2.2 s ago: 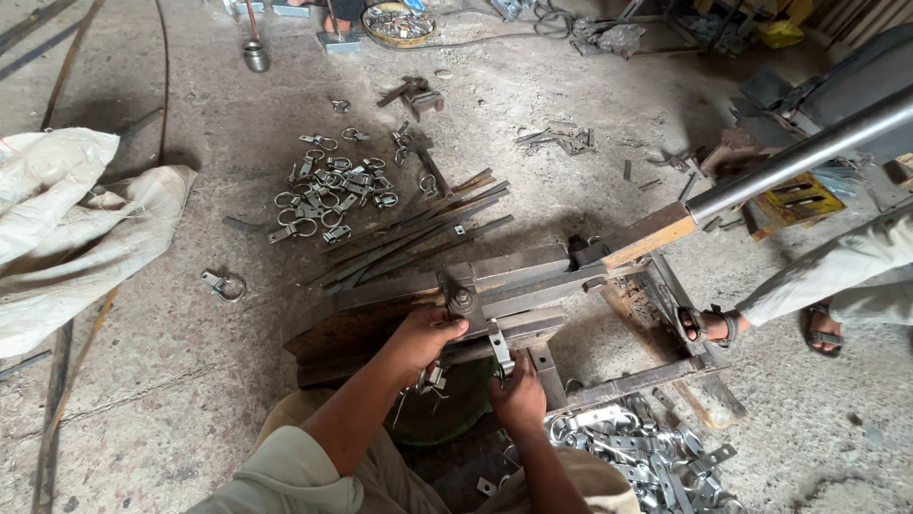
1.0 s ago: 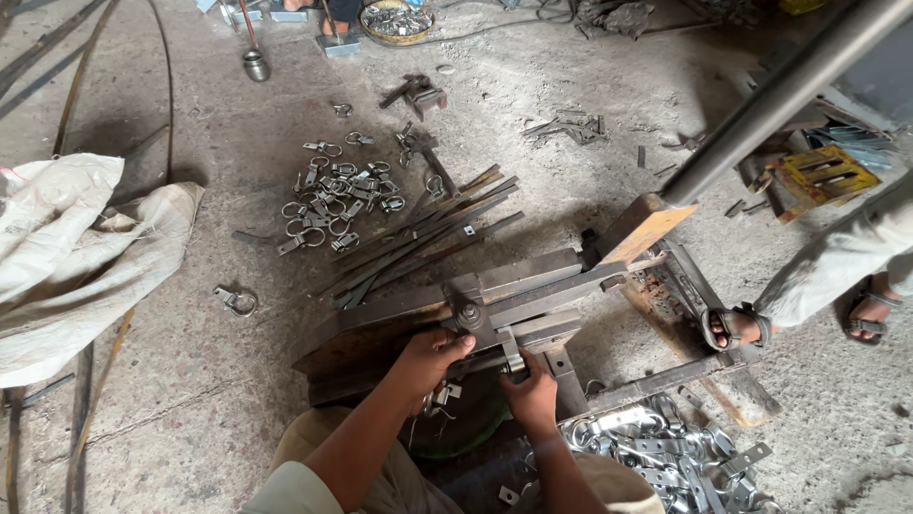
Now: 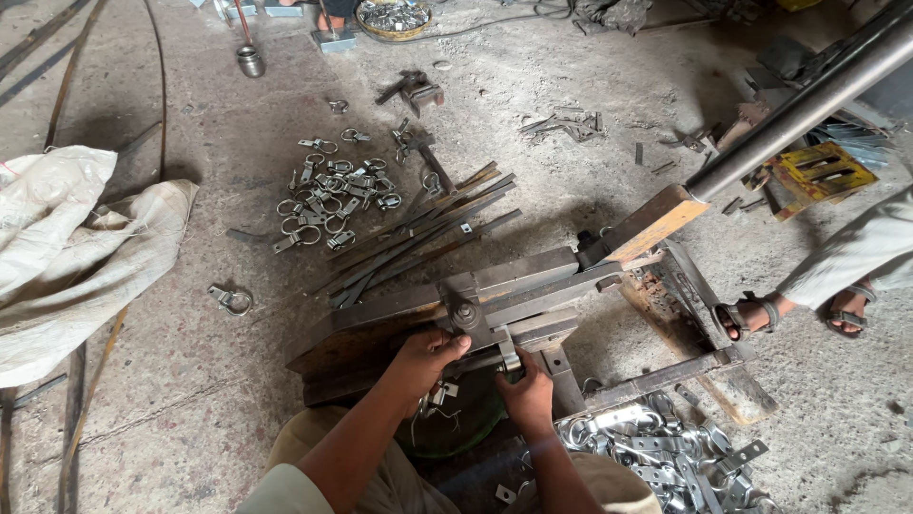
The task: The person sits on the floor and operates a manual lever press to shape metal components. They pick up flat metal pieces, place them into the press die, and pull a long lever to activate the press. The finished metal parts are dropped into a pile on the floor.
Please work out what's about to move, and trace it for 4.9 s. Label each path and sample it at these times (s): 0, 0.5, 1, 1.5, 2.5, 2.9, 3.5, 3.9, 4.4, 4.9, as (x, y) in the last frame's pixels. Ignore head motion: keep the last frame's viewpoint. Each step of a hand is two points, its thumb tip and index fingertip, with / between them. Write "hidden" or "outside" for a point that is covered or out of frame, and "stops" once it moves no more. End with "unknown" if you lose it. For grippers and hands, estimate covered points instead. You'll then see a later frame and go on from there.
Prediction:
metal ring clamp with flat tab: (508, 354) (506, 353) (505, 350) (589, 388) (297, 127) stops
metal ring clamp with flat tab: hidden hidden hidden hidden (530, 387) (525, 359) (518, 364) stops
bunch of metal ring clamps: (437, 397) (437, 396) (434, 400) (431, 401) (424, 412) (430, 403) (435, 397) stops
right hand: (497, 374)/(514, 346) (495, 372)/(514, 346) (495, 372)/(513, 346) (594, 375)/(592, 373) (513, 395)/(533, 367) (511, 389)/(535, 351) (504, 382)/(524, 355) (502, 385)/(518, 359) stops

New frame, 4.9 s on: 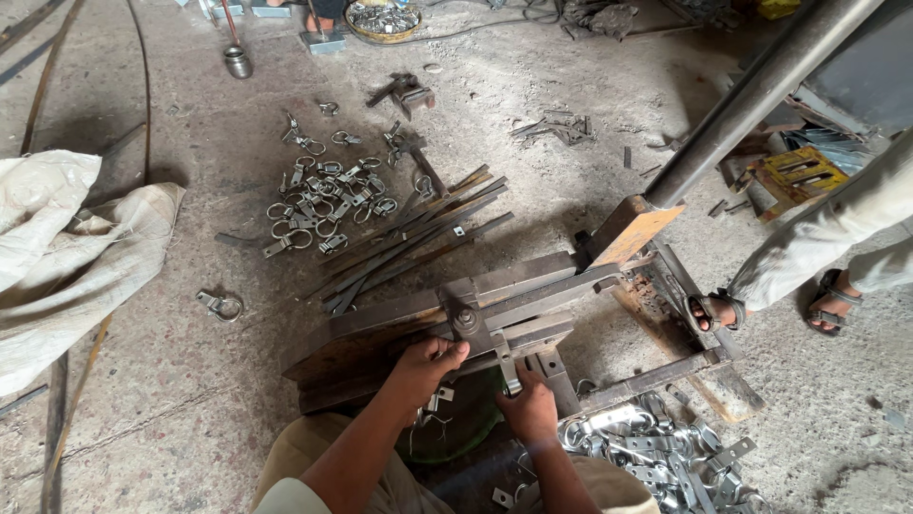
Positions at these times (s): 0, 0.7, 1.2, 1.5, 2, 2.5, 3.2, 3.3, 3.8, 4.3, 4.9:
metal ring clamp with flat tab: (508, 370) (499, 375) (504, 374) (510, 373) (534, 355) (498, 362) (498, 362) (500, 360) (509, 361) (515, 365) hidden
bunch of metal ring clamps: (434, 404) (434, 402) (434, 406) (433, 407) (433, 402) (436, 403) (437, 404) (439, 403) (455, 400) (455, 406) (452, 414)
left hand: (464, 347)/(462, 359) (462, 344)/(460, 360) (463, 345)/(457, 363) (461, 345)/(454, 365) (463, 344)/(459, 362) (465, 346)/(463, 360) (467, 345)/(464, 362) (468, 345)/(464, 363) (469, 340)/(468, 354) (477, 341)/(471, 355) (470, 341)/(483, 377)
right hand: (496, 391)/(511, 363) (486, 395)/(500, 361) (491, 389)/(506, 361) (503, 391)/(521, 365) (518, 373)/(540, 359) (485, 370)/(504, 349) (486, 373)/(506, 350) (487, 373)/(507, 350) (497, 374)/(517, 351) (508, 383)/(529, 364) (581, 339)/(574, 332)

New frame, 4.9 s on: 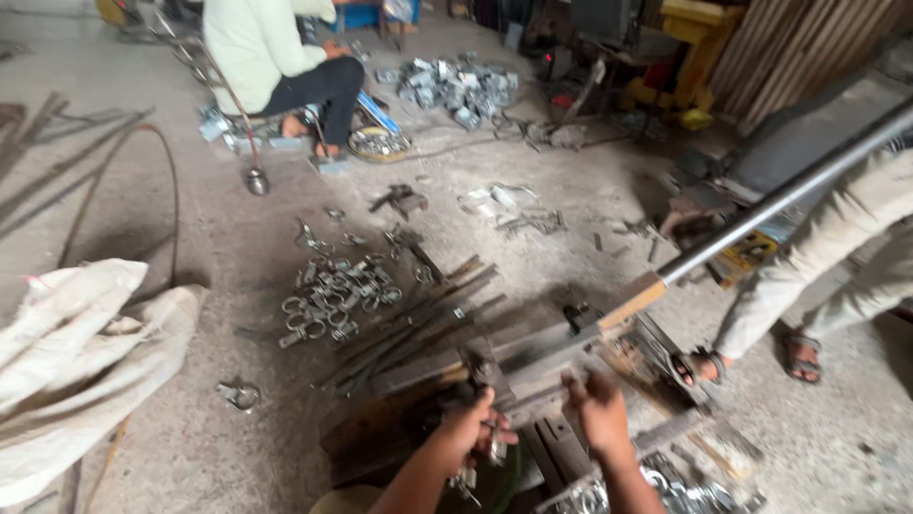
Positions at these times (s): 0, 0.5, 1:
metal ring clamp with flat tab: hidden (502, 457) (526, 434)
bunch of metal ring clamps: (476, 464) (461, 484) (434, 452)
left hand: (489, 392)/(502, 427) (496, 397)/(503, 443) (471, 397)/(469, 402)
right hand: (587, 386)/(581, 382) (527, 427)/(493, 441) (526, 451)/(546, 412)

